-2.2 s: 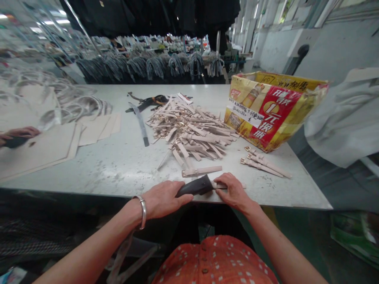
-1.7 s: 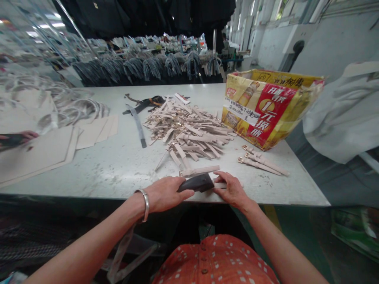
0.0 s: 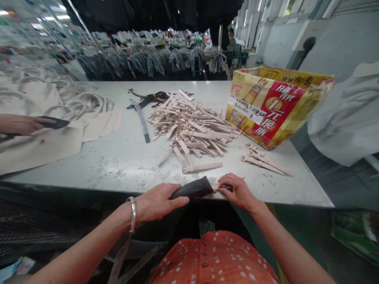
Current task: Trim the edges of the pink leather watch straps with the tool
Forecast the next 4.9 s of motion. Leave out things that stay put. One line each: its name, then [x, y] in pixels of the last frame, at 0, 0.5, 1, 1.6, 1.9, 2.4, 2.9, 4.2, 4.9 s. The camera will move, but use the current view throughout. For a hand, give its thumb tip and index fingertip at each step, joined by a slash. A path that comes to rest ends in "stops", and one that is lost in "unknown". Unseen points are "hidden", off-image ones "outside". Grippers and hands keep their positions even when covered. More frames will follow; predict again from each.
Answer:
black electric trimmer: [193, 189] [199, 190] [209, 185] [209, 184] [198, 189] [202, 182] [203, 186] [165, 196] [184, 189]
pink leather strap with buckle: [203, 167] [203, 167] [203, 167] [203, 167] [203, 167] [203, 167] [203, 167] [202, 178] [212, 182]
left hand: [189, 199]/[181, 203] [197, 199]/[188, 200] [209, 194]/[196, 198] [208, 192]/[197, 197] [196, 197]/[187, 202] [200, 194]/[191, 198] [201, 196]/[193, 201] [162, 207]/[159, 210] [182, 197]/[175, 202]
right hand: [221, 189]/[218, 189] [221, 190]/[217, 185] [225, 188]/[218, 187] [223, 189]/[218, 187] [222, 190]/[219, 186] [224, 190]/[217, 185] [221, 191]/[216, 186] [201, 180]/[198, 176] [214, 185]/[207, 182]

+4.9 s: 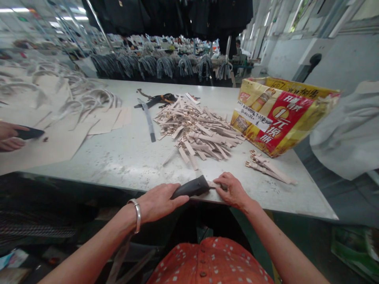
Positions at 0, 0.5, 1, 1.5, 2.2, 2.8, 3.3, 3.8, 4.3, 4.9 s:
black electric trimmer: [191, 189] [200, 187] [197, 186] [194, 185] [195, 190] [197, 188] [191, 181] [189, 192] [196, 189] [195, 189]
pink leather strap with buckle: [216, 185] [219, 184] [221, 184] [218, 184] [219, 185] [219, 185] [222, 183] [223, 189] [225, 189] [221, 187]
left hand: [190, 197]/[182, 202] [199, 196]/[190, 194] [195, 194]/[186, 194] [193, 193]/[185, 193] [192, 197]/[183, 196] [195, 197]/[186, 195] [189, 190]/[181, 195] [187, 201]/[178, 205] [192, 196]/[184, 200] [192, 196]/[183, 200]
right hand: [218, 188]/[212, 185] [221, 190]/[214, 172] [224, 189]/[215, 171] [224, 189]/[217, 169] [224, 189]/[216, 171] [224, 189]/[216, 175] [221, 184]/[219, 182] [222, 192]/[219, 193] [223, 190]/[221, 190] [217, 189]/[215, 189]

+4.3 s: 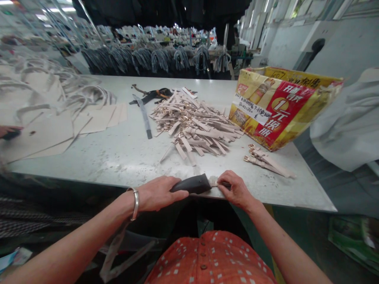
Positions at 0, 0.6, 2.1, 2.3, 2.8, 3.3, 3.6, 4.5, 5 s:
black electric trimmer: [191, 185] [191, 185] [188, 183] [190, 187] [205, 186] [206, 187] [197, 190] [184, 190] [185, 202]
pink leather strap with buckle: [221, 185] [218, 183] [217, 182] [218, 183] [221, 183] [222, 183] [218, 182] [212, 184] [216, 187]
left hand: [188, 193]/[179, 197] [188, 193]/[178, 197] [186, 191]/[178, 195] [187, 197]/[179, 195] [201, 197]/[192, 191] [202, 199]/[192, 193] [195, 203]/[185, 197] [181, 204]/[177, 200] [180, 219]/[179, 214]
right hand: [221, 186]/[218, 186] [215, 184]/[212, 184] [220, 184]/[215, 184] [221, 183]/[215, 180] [223, 183]/[217, 169] [223, 182]/[216, 170] [223, 182]/[215, 172] [214, 184]/[214, 184] [210, 180]/[212, 184]

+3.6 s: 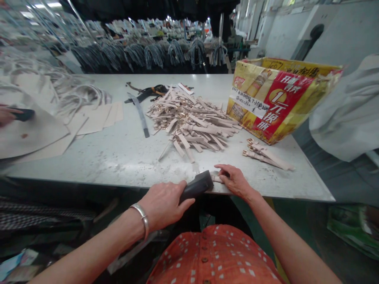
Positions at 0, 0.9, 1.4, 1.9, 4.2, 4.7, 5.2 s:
black electric trimmer: [196, 187] [183, 187] [183, 200] [175, 202] hidden hidden [157, 212]
pink leather strap with buckle: [217, 177] [211, 180] [215, 183] [203, 189] hidden hidden hidden
small bunch of pink leather straps: hidden hidden hidden hidden [166, 149] [164, 151] [189, 164]
left hand: [194, 199]/[184, 194] [180, 201]/[176, 198] [179, 216]/[178, 211] [171, 225]/[176, 219] unknown
right hand: [222, 177]/[214, 168] [213, 180]/[213, 180] [209, 177]/[210, 180] [203, 178]/[203, 177] [173, 152]/[161, 152] [161, 156]/[155, 154] [199, 173]/[194, 177]

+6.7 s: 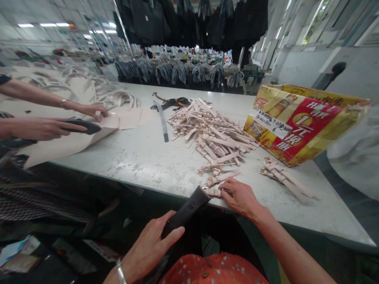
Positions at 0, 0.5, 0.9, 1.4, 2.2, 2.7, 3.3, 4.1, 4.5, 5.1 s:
black electric trimmer: [187, 212] [187, 200] [195, 199] [202, 195] [191, 200] [190, 203] [191, 201] [196, 200] [195, 204] [198, 203]
pink leather strap with buckle: [220, 194] [224, 194] [224, 195] [226, 195] [228, 196] [226, 197] [224, 191] [224, 191] [226, 194] [233, 196]
left hand: [178, 228]/[175, 214] [184, 212]/[181, 209] [194, 208]/[187, 215] [201, 206]/[195, 210] [190, 210]/[184, 214] [187, 215]/[183, 219] [191, 215]/[185, 219] [194, 213]/[185, 219] [194, 218]/[186, 221] [196, 216]/[188, 219]
right hand: [224, 191]/[219, 191] [217, 196]/[216, 193] [220, 196]/[217, 194] [220, 197]/[216, 195] [219, 195]/[213, 196] [216, 189]/[215, 194] [217, 192]/[217, 195] [220, 183]/[221, 185] [221, 194]/[219, 194] [221, 194]/[221, 197]

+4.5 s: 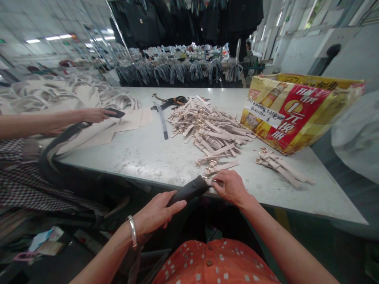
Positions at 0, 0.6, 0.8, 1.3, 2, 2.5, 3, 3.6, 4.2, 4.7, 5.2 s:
black electric trimmer: [189, 191] [192, 190] [193, 189] [191, 188] [192, 187] [194, 184] [198, 191] [196, 184] [198, 187] [191, 188] [190, 188]
pink leather strap with buckle: [220, 183] [227, 184] [227, 186] [220, 184] [220, 184] [222, 184] [223, 184] [222, 184] [228, 189] [231, 187] [233, 188]
left hand: [187, 202]/[182, 207] [189, 200]/[184, 205] [189, 199]/[184, 205] [188, 198]/[182, 205] [187, 196]/[181, 203] [192, 194]/[185, 201] [195, 200]/[188, 207] [193, 196]/[186, 201] [193, 201]/[186, 206] [187, 202]/[181, 208] [185, 203]/[180, 208]
right hand: [215, 183]/[214, 183] [216, 182]/[216, 186] [216, 180]/[217, 184] [219, 174]/[220, 176] [219, 185]/[219, 182] [220, 188]/[216, 182] [220, 185]/[218, 181] [219, 186]/[219, 184] [226, 189]/[219, 188] [221, 186]/[220, 186] [219, 190]/[210, 189]

